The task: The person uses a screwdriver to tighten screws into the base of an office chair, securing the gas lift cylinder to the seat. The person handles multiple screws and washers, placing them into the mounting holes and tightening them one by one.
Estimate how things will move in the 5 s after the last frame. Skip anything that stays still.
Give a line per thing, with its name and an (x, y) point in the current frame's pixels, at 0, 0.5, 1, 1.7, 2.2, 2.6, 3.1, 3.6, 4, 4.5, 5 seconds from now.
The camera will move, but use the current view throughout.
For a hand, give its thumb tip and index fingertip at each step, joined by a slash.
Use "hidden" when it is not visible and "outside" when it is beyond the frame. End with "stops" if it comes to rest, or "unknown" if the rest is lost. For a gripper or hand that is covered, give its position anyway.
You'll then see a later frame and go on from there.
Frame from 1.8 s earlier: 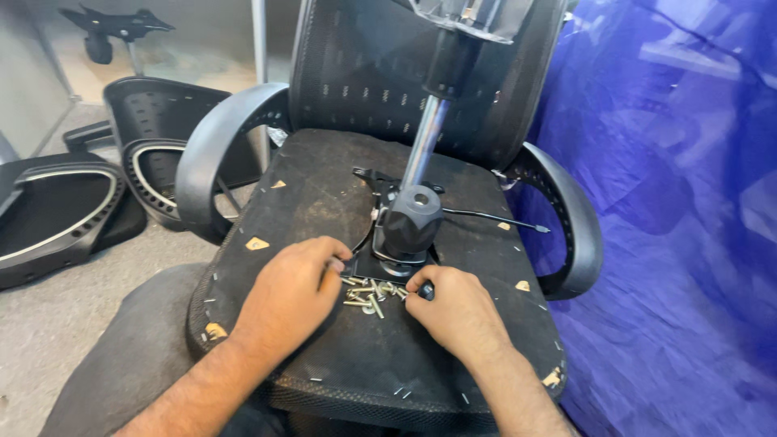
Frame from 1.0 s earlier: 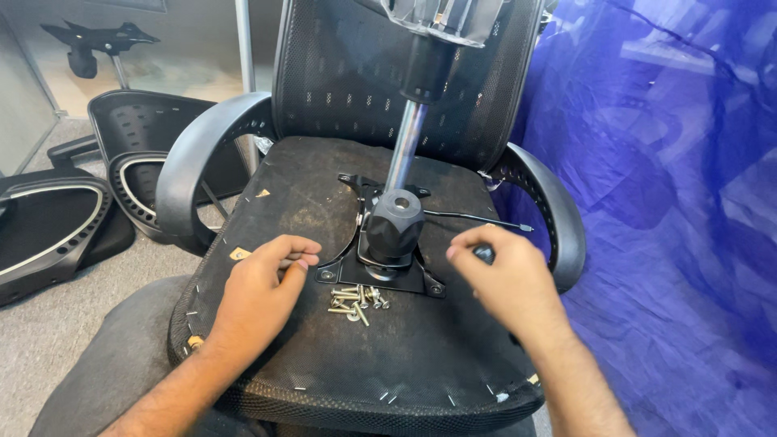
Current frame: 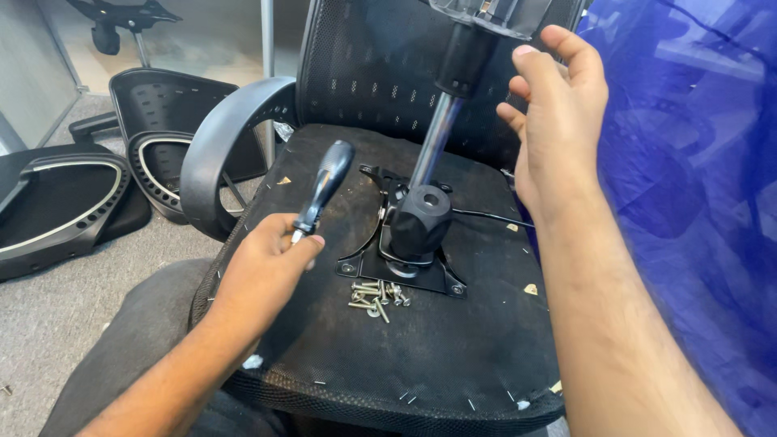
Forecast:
black-handled screwdriver: (313, 209) (318, 221) (319, 226) (322, 223) (322, 222) (322, 223) (322, 224) (336, 231) (337, 239) (342, 240) (346, 241)
left hand: (317, 241)/(315, 231) (320, 250)/(323, 242) (321, 252)/(323, 243) (325, 252)/(326, 243) (323, 253)/(325, 243) (323, 254)/(325, 244) (323, 254)/(325, 243) (333, 262)/(333, 252) (337, 267)/(337, 256) (340, 269)/(343, 258) (343, 271)/(345, 260)
right hand: (518, 55)/(538, 32) (441, 51)/(457, 42) (441, 50)/(460, 43) (445, 50)/(451, 51) (445, 49)/(450, 52) (443, 51)/(452, 47) (444, 47)/(446, 47) (514, 173)/(502, 171) (480, 161)/(463, 155) (403, 148)/(414, 147) (405, 150)/(416, 144)

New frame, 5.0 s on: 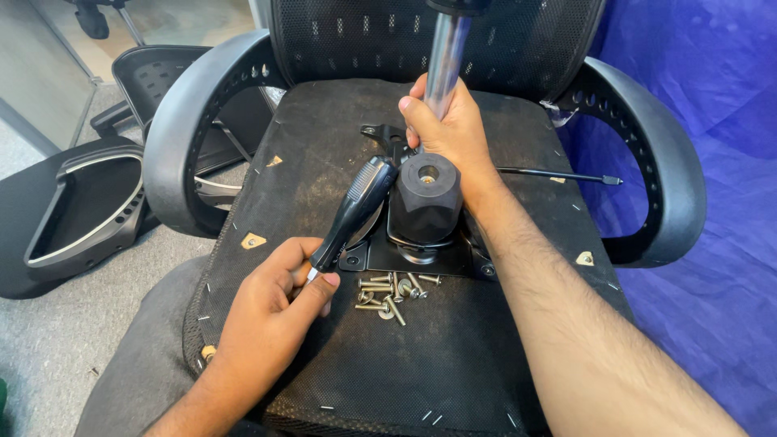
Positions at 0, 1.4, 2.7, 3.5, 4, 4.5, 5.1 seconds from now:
black-handled screwdriver: (336, 240) (323, 237) (548, 207) (513, 276) stops
silver screw with washer: hidden hidden hidden hidden hidden (351, 321) (300, 246)
left hand: (335, 280)/(340, 263) (323, 283)/(326, 262) (365, 328)/(384, 317) (333, 312)/(350, 279) (336, 329)/(369, 309) (345, 331)/(347, 313) (290, 251)/(306, 234)
right hand: (402, 105)/(415, 94) (410, 94)/(407, 100) (589, 159)/(677, 96) (520, 229)/(539, 192) stops

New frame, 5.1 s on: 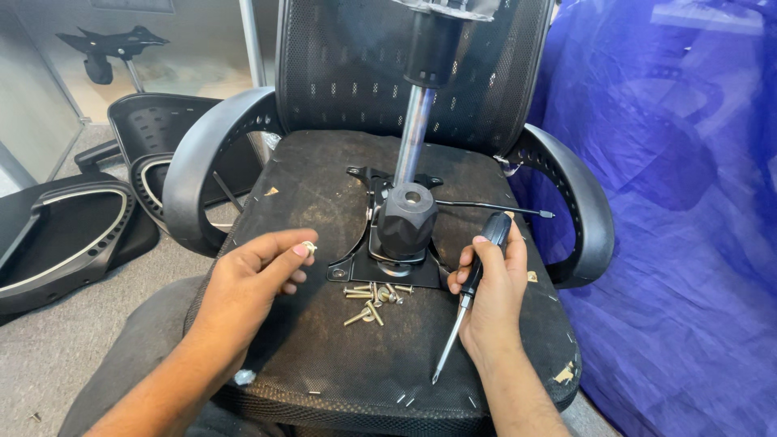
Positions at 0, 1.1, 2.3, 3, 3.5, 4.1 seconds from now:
black-handled screwdriver: (474, 277) (471, 282) (472, 281) (471, 277) (471, 278) (463, 219)
silver screw with washer: (308, 248) hidden (312, 257) (317, 250) (340, 268) (345, 269)
left hand: (303, 249)/(313, 240) (311, 243)/(322, 233) (328, 264)/(309, 261) (307, 249)/(317, 249) (336, 264)/(342, 266) (343, 263)/(341, 261)
right hand: (477, 239)/(493, 213) (476, 239)/(489, 215) (476, 238)/(490, 214) (474, 238)/(489, 212) (475, 238)/(490, 213) (467, 160)/(493, 119)

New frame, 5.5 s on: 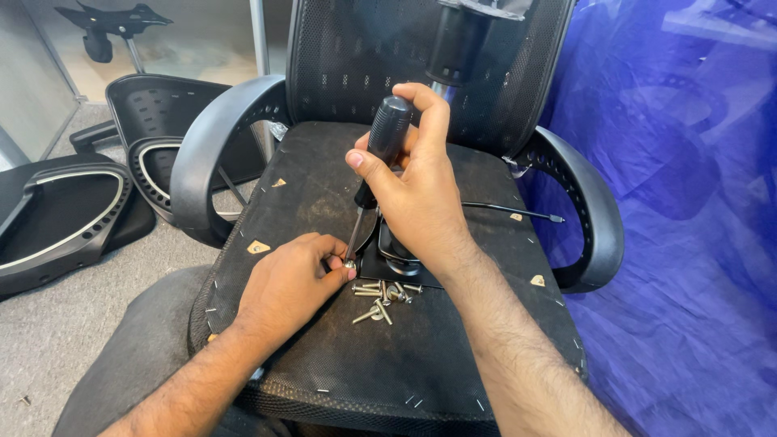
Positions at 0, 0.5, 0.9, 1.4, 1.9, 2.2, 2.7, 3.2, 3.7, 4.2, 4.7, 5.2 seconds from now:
left hand: (350, 270)/(342, 259) (351, 273)/(341, 261) (354, 273)/(341, 260) (353, 271)/(343, 261) (352, 270)/(345, 260) (357, 267)/(344, 261) (357, 252)/(362, 234) (355, 244)/(357, 232) (360, 247)/(360, 235) (361, 246)/(358, 233) (362, 242)/(358, 230) (368, 236)/(360, 221)
right hand: (356, 155)/(399, 90) (358, 154)/(403, 91) (363, 151)/(407, 91) (348, 152)/(379, 83) (344, 144)/(355, 84) (344, 142)/(348, 83) (342, 141)/(341, 84) (340, 139)/(340, 89) (333, 139)/(340, 102) (337, 137)/(346, 101) (353, 131)/(347, 96) (346, 139)/(350, 81)

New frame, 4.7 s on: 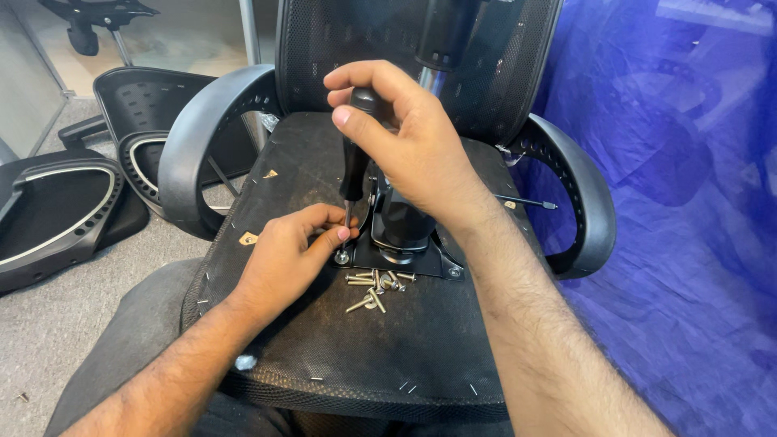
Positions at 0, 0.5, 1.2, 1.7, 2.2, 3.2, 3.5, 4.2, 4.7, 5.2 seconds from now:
black-handled screwdriver: (353, 180) (347, 177) (351, 182) (345, 179) (348, 182) (349, 188) (349, 183) (350, 188) (343, 186) (340, 190)
left hand: (351, 232)/(347, 220) (357, 226)/(349, 210) (359, 225)/(360, 206) (358, 228)/(346, 213) (354, 235)/(339, 222) (352, 230)/(345, 221) (348, 232)/(339, 223) (356, 231)/(345, 221) stops
right hand: (336, 116)/(330, 80) (329, 125)/(333, 63) (329, 127)/(331, 79) (335, 131)/(336, 77) (326, 129)/(329, 87) (323, 133)/(330, 81) (327, 132)/(325, 82) (330, 128)/(323, 92) (335, 135)/(323, 90) (335, 171)/(320, 94)

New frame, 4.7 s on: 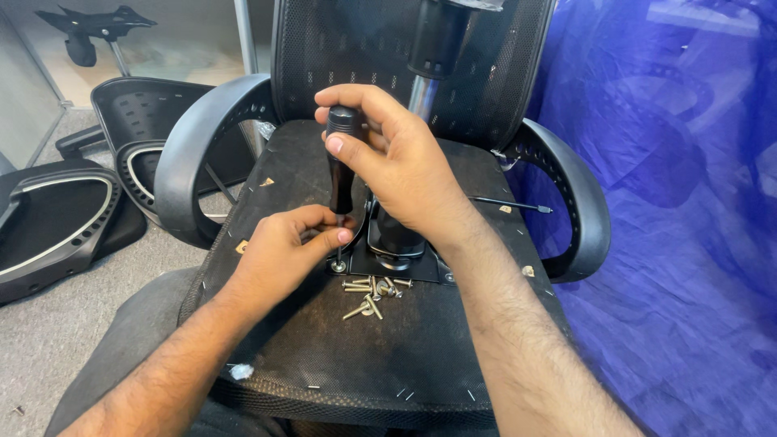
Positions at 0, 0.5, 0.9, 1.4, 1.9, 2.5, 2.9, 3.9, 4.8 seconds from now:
black-handled screwdriver: (341, 193) (337, 197) (336, 195) (334, 196) (335, 198) (336, 202) (336, 206) (336, 214) (340, 214)
left hand: (344, 235)/(339, 231) (344, 235)/(344, 233) (343, 232)/(346, 232) (345, 234)/(346, 239) (345, 236)/(349, 235) (345, 240)/(354, 240) (339, 245)/(344, 246) (349, 247)/(354, 252) (349, 252)/(354, 257)
right hand: (332, 143)/(320, 100) (332, 179)/(317, 104) (320, 169)/(312, 88) (319, 169)/(320, 102) (316, 165)/(315, 107) (304, 100)/(287, 130) (303, 98)/(287, 127) (340, 121)/(313, 122) (345, 117)/(312, 116)

